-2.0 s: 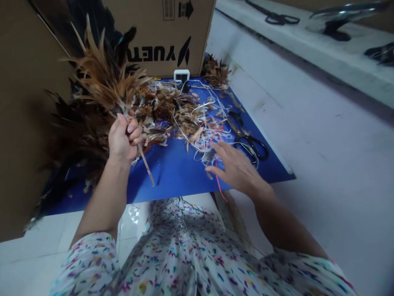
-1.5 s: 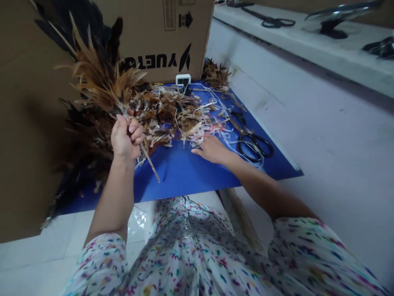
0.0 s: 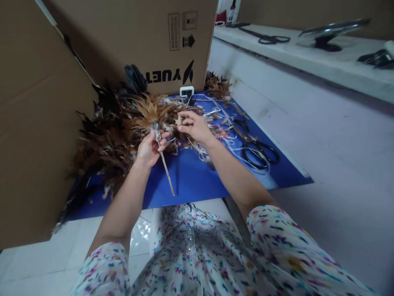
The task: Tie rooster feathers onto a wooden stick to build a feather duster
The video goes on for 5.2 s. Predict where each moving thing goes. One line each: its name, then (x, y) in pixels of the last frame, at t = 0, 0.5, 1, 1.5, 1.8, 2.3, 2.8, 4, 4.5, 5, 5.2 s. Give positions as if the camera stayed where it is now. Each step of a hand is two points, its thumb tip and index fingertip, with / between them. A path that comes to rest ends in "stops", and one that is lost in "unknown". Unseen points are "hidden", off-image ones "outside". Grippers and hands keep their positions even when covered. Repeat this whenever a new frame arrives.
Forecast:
feather duster on wooden stick: (150, 112) (151, 112) (151, 112) (170, 103) (175, 103) (174, 105) (179, 103) (178, 116) (184, 118) stops
left hand: (154, 129)/(162, 132) (159, 127)/(162, 132) (162, 128)/(165, 135) (114, 130)/(118, 128) (119, 141)/(118, 148) (116, 141)/(115, 142) (181, 136)/(174, 137) (182, 142)/(174, 144) (187, 144)/(179, 145) stops
right hand: (176, 129)/(177, 118) (177, 132)/(178, 131) (169, 148)/(172, 153) (175, 147)/(180, 148) (180, 148)/(184, 148) (180, 149)/(183, 149) (179, 146)/(183, 146) (173, 158)/(179, 155) (177, 141)/(181, 144) (180, 140)/(186, 141) (181, 140)/(187, 141)

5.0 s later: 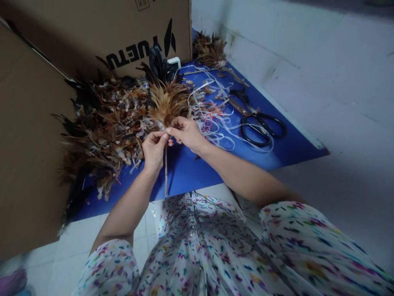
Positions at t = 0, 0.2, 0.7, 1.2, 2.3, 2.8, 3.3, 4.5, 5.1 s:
feather duster on wooden stick: (166, 102) (166, 103) (168, 102) (168, 100) (172, 92) (170, 92) (168, 93) (168, 95) (161, 103)
brown feather tuft: hidden hidden hidden hidden hidden hidden (94, 105) (133, 117) (148, 119)
right hand: (164, 130)/(171, 129) (165, 129)/(172, 129) (166, 132)/(172, 128) (164, 132)/(169, 134) (168, 122)/(173, 126) (166, 123)/(172, 127) (166, 125)/(170, 128) (166, 126)/(170, 129) (160, 134)/(168, 135)

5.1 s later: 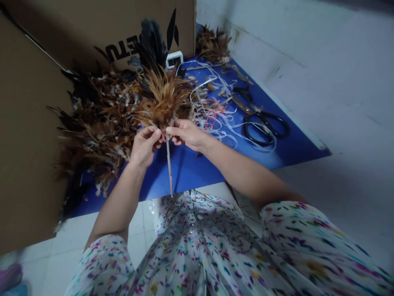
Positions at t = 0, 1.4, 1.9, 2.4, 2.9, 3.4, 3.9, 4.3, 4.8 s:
feather duster on wooden stick: (163, 97) (171, 100) (171, 99) (174, 97) (174, 96) (176, 91) (180, 88) stops
brown feather tuft with gray base: hidden hidden hidden hidden hidden hidden hidden (138, 111) (146, 96)
left hand: (165, 132)/(158, 134) (169, 131)/(162, 135) (170, 130)/(164, 128) (171, 131)/(166, 128) (171, 132)/(168, 128) (151, 123)/(152, 120) (151, 132)/(147, 134) (138, 122)/(136, 126) (154, 114)/(147, 118)
right hand: (162, 130)/(169, 131) (164, 138)/(170, 134) (162, 136)/(171, 130) (161, 129)/(169, 132) (162, 129)/(171, 133) (164, 121)/(173, 128) (167, 117)/(175, 125) stops

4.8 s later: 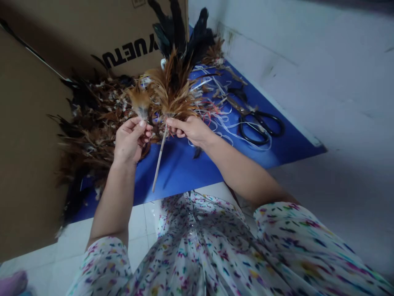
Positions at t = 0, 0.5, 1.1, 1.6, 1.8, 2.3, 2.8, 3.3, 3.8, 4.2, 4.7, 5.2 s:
feather duster on wooden stick: (174, 90) (173, 91) (166, 95) (162, 96) (161, 95) (161, 96) (160, 97) (164, 97) (178, 88) (184, 94) (182, 96) (188, 86)
brown feather tuft with gray base: (140, 102) (100, 104) (149, 111) (152, 115) hidden hidden hidden hidden hidden hidden hidden hidden
left hand: (149, 119)/(142, 123) (113, 118)/(112, 123) (156, 128)/(150, 135) (162, 129)/(160, 135) (163, 131)/(161, 136) (166, 133)/(162, 137) (167, 135)/(168, 139) (167, 134)/(166, 144) (165, 128)/(162, 141) (163, 130)/(165, 136) (168, 131)/(170, 137) (134, 127)/(136, 128)
right hand: (162, 120)/(170, 128) (162, 121)/(171, 130) (160, 127)/(168, 134) (158, 132)/(167, 137) (158, 132)/(167, 138) (159, 133)/(166, 137) (160, 134)/(165, 136) (160, 133)/(164, 135) (158, 131)/(167, 129) (157, 122)/(165, 129) (159, 125)/(168, 132) (166, 115)/(172, 123)

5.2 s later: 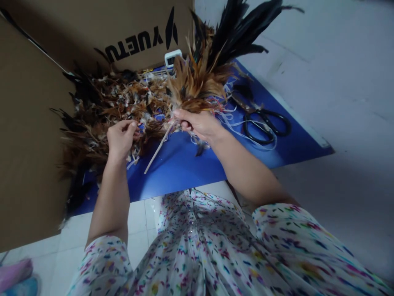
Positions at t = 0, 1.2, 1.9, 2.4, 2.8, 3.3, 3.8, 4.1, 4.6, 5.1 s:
feather duster on wooden stick: (194, 81) (194, 84) (192, 86) stops
small pale brown feather tuft: hidden (134, 103) (142, 116) (144, 117) (147, 120) (133, 115) hidden hidden hidden hidden
long golden brown feather tuft: hidden hidden hidden hidden hidden hidden hidden (141, 147) (127, 112) (153, 98)
left hand: (136, 122)/(139, 124) (139, 110)/(132, 120) (136, 114)/(137, 123) (142, 126)/(138, 122) (149, 127)/(150, 125) (137, 120)/(132, 121) (135, 141)/(133, 141) (140, 153)/(138, 154) (142, 130)/(130, 131) (162, 123)/(155, 124)
right hand: (169, 111)/(176, 119) (169, 115)/(173, 121) (168, 116)/(173, 122) (170, 116)/(172, 123) (167, 116)/(173, 123) (168, 117)/(172, 125) (168, 117)/(173, 124) (168, 117)/(175, 125) (167, 116)/(171, 123) (167, 121)/(170, 126)

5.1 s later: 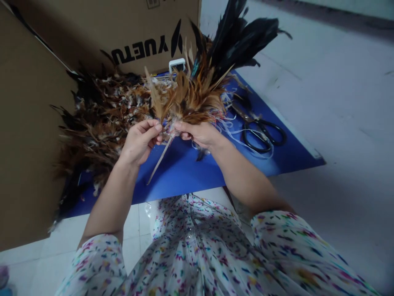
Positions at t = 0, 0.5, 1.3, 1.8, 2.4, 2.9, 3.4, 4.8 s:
feather duster on wooden stick: (195, 94) (193, 97) (192, 95) (193, 96) (196, 97) (195, 99) (177, 88) (191, 102)
long golden brown feather tuft: (159, 102) (168, 107) hidden hidden hidden hidden hidden hidden
left hand: (165, 126)/(158, 127) (173, 132)/(166, 131) (175, 134)/(164, 130) (176, 134)/(175, 137) (180, 135)/(178, 143) (184, 134)/(174, 142) unknown
right hand: (171, 125)/(173, 130) (172, 130)/(175, 136) (172, 130)/(174, 137) (172, 131)/(174, 139) (175, 130)/(175, 140) (173, 133)/(175, 139) (165, 136)/(167, 132) (169, 126)/(178, 130)

